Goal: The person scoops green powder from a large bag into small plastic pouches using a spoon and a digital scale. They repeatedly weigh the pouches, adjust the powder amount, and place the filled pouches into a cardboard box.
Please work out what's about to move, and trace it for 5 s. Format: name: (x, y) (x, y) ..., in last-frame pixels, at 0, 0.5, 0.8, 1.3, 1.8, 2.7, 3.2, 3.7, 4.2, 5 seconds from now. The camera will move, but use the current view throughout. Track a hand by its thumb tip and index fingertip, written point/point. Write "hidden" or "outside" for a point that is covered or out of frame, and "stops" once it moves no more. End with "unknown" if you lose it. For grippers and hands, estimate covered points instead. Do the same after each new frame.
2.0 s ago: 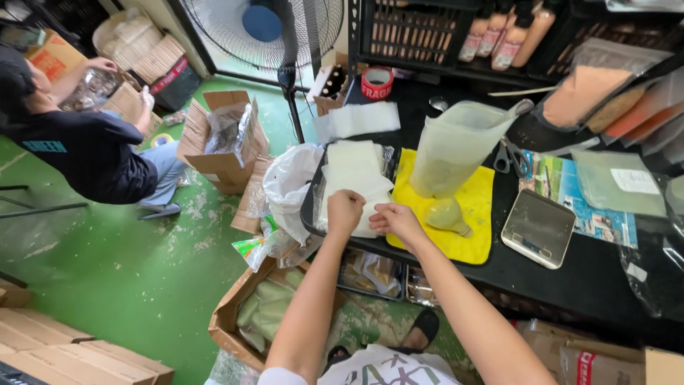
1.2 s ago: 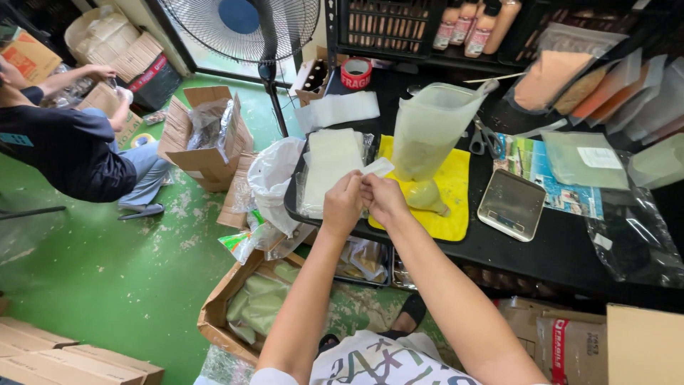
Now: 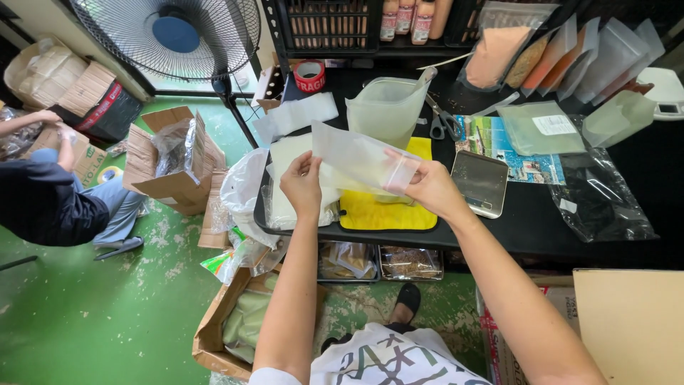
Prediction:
small translucent plastic pouch: (363, 158) (372, 157) (381, 153) (368, 164) (349, 168) (330, 173) (328, 184) (353, 179) (351, 184) (359, 200)
green-dusted plastic funnel: (393, 197) (393, 197) (393, 197) (393, 197) (393, 197) (393, 197) (393, 197) (403, 191) (416, 155) (368, 133)
metal scooping spoon: (424, 78) (424, 78) (424, 78) (424, 78) (424, 78) (424, 78) (424, 78) (424, 78) (424, 78) (427, 116)
left hand: (319, 159)/(310, 153) (321, 152)/(319, 155) (323, 160)/(328, 159) (315, 169)/(321, 168) (303, 174)/(298, 169) (274, 187)/(284, 187) (335, 208)/(293, 171) (357, 197)/(338, 163) (370, 202)/(332, 161) (380, 203)/(344, 162)
right hand: (382, 185)/(386, 158) (396, 180)/(399, 153) (407, 173)/(407, 146) (399, 178)/(395, 149) (377, 188)/(373, 154) (367, 189)/(354, 159) (354, 192)/(347, 173) (406, 203)/(398, 181) (438, 193)/(436, 192) (425, 112)/(424, 114)

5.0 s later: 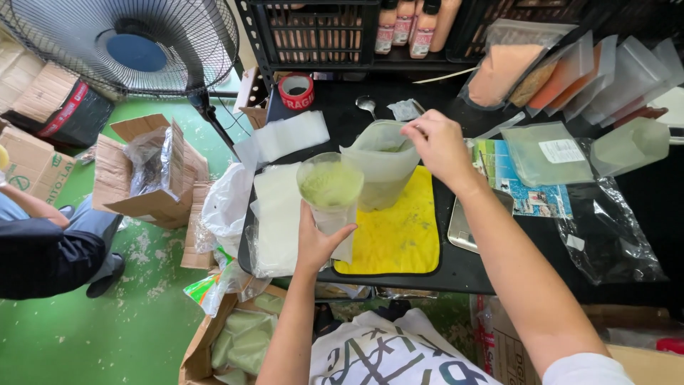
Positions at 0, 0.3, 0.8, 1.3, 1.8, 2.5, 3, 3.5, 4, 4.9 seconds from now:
small translucent plastic pouch: (335, 225) (333, 222) (330, 226) (344, 229) (367, 228) (444, 211) (515, 213) (523, 204) (516, 205) (516, 205)
green-dusted plastic funnel: (330, 183) (324, 182) (318, 185) (341, 187) (379, 188) (463, 178) (554, 186) (555, 173) (563, 185) (563, 185)
metal scooping spoon: (404, 144) (394, 148) (402, 142) (440, 126) (446, 115) (542, 181) (627, 215) (643, 187) (495, 214) (409, 238)
gray-handled scissors: (439, 142) (439, 142) (439, 142) (439, 142) (439, 142) (439, 142) (439, 142) (439, 142) (439, 142) (424, 154)
large bag of green powder: (382, 164) (382, 164) (382, 164) (382, 164) (382, 164) (382, 164) (382, 164) (382, 164) (382, 164) (369, 169)
left hand: (357, 227)/(318, 182) (355, 226)/(313, 185) (351, 228)/(308, 191) (363, 233)/(327, 192) (388, 235)/(350, 191) (451, 228)/(416, 173) (505, 228)/(485, 170) (507, 232)/(479, 160) (410, 233)/(411, 217) (395, 206)/(391, 194)
right hand: (406, 127)/(405, 129) (395, 127)/(404, 135) (414, 108)/(405, 133) (478, 92)/(463, 106) (498, 76)/(484, 91) (542, 203)/(523, 213) (578, 252)/(572, 249) (670, 236)/(628, 240) (506, 235)/(494, 231) (426, 182)/(430, 179)

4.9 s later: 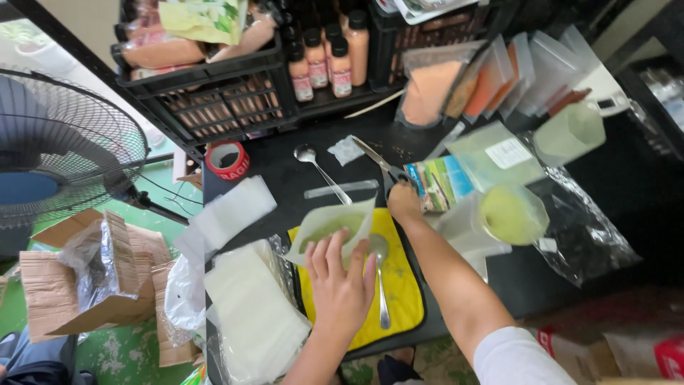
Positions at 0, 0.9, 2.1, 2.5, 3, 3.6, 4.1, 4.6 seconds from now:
gray-handled scissors: (387, 171) (404, 163) (449, 247) (427, 240) (423, 243) (406, 241) (407, 238) (391, 239)
large bag of green powder: (333, 230) (353, 214) (353, 230) (349, 237) (350, 244) (352, 248) (351, 245) (344, 250)
left hand: (373, 254)/(365, 242) (316, 222)/(308, 220) (382, 208)/(383, 192) (378, 211)/(380, 195) (381, 212)/(385, 196) (386, 216)/(390, 199) (334, 215)/(335, 189) (337, 207)/(338, 193)
right hand: (397, 194)/(400, 190) (384, 195)/(394, 180) (447, 289)/(469, 237) (431, 272)/(447, 233) (430, 268)/(446, 241) (427, 260)/(426, 235) (418, 263)/(429, 232) (408, 257)/(413, 237)

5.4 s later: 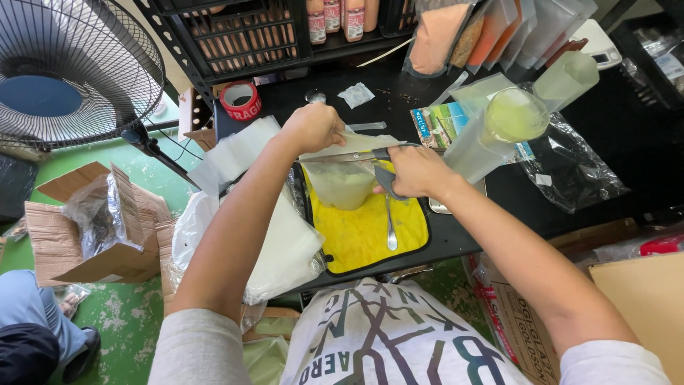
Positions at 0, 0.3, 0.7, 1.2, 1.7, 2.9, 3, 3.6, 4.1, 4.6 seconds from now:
gray-handled scissors: (369, 156) (365, 157) (360, 155) (357, 152) (363, 156) (535, 108) (520, 113) (512, 128) (514, 139) (555, 123)
large bag of green powder: (342, 179) (341, 179) (342, 182) (344, 181) (334, 161) stops
translucent plastic bag-top strip: hidden hidden (366, 136) (364, 131) (358, 100) (514, 58) (495, 77) stops
left hand: (343, 143)/(345, 132) (343, 143)/(346, 133) (344, 138)/(346, 131) (345, 135)/(346, 129) (337, 111)/(332, 106) (489, 44)/(488, 42) (480, 46)/(477, 47) (437, 69)/(438, 71) (431, 112)/(426, 115) (353, 112)/(356, 110)
right hand: (380, 187)/(394, 157) (396, 176)/(392, 160) (389, 173)/(383, 155) (385, 169)/(378, 157) (392, 180)/(396, 162) (508, 124)/(520, 140) (492, 126)/(502, 145) (495, 161)/(513, 163) (490, 185)/(494, 188) (417, 190)/(426, 199)

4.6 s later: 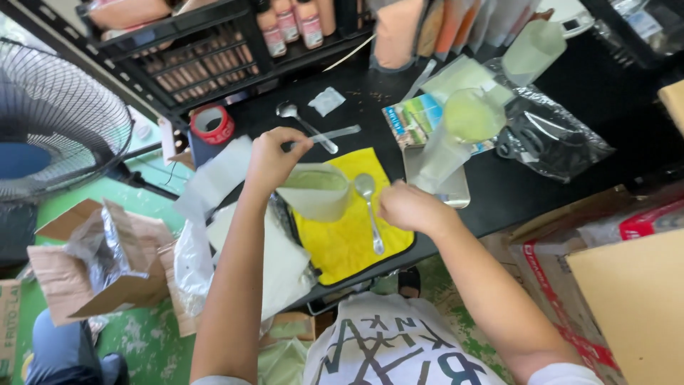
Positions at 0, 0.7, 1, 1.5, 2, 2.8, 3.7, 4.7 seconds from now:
small translucent plastic pouch: (441, 160) (441, 160) (441, 160) (441, 160) (441, 160) (441, 160) (441, 160) (459, 161)
green-dusted plastic funnel: (473, 115) (473, 115) (473, 115) (473, 115) (473, 115) (473, 115) (473, 115) (491, 113)
metal scooping spoon: (371, 212) (383, 190) (400, 177) (353, 182) (352, 158) (377, 168) (460, 137) (526, 129)
large bag of green powder: (315, 191) (313, 180) (322, 175) (318, 187) (324, 166) (342, 169) (350, 177) (350, 177)
left hand: (308, 143)/(311, 140) (311, 182)/(307, 181) (328, 183)/(324, 181) (328, 199)/(325, 197) (331, 183)/(329, 180) (348, 191)/(347, 187) (391, 187)/(391, 190) (476, 149)/(453, 59)
right hand: (382, 211)/(394, 218) (386, 225)/(386, 212) (406, 205)/(402, 202) (376, 187)/(363, 184) (372, 175)/(361, 173) (414, 162)/(400, 164) (523, 130)/(509, 129) (571, 128)/(549, 127)

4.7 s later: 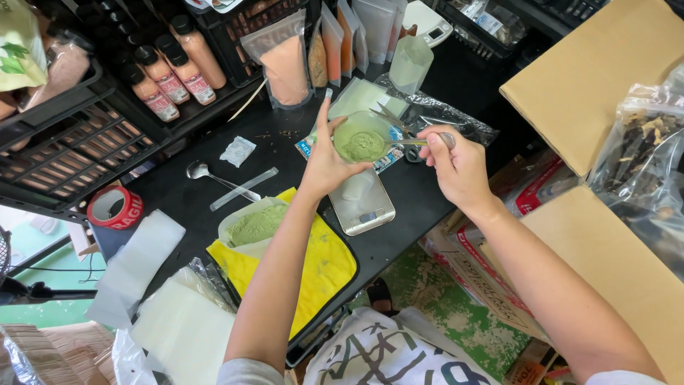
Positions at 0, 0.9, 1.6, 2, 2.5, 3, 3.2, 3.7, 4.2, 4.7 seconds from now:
small translucent plastic pouch: (357, 184) (357, 188) (329, 281) (270, 301) (271, 300) (277, 305) (280, 302) (286, 288) (281, 297) (290, 298)
green-dusted plastic funnel: (362, 139) (360, 158) (307, 250) (230, 275) (232, 271) (244, 273) (252, 269) (262, 255) (262, 275) (272, 273)
metal scooping spoon: (401, 142) (393, 162) (332, 176) (312, 210) (311, 209) (299, 197) (296, 197) (290, 220) (292, 270) (289, 301)
left hand: (371, 167)/(322, 94) (374, 186)/(329, 140) (337, 281)/(305, 255) (275, 295)/(235, 279) (278, 293)/(226, 278) (282, 299)/(237, 284) (288, 298)/(241, 281) (295, 283)/(243, 267) (288, 280)/(231, 280) (295, 282)/(237, 283)
right hand: (434, 133)/(418, 136) (417, 176)/(404, 174) (371, 161)/(360, 165) (324, 218)/(317, 215) (335, 194)/(324, 201) (329, 174)/(317, 180) (327, 172)/(315, 178) (314, 190)/(306, 200) (321, 273)/(308, 274) (320, 313)/(306, 311)

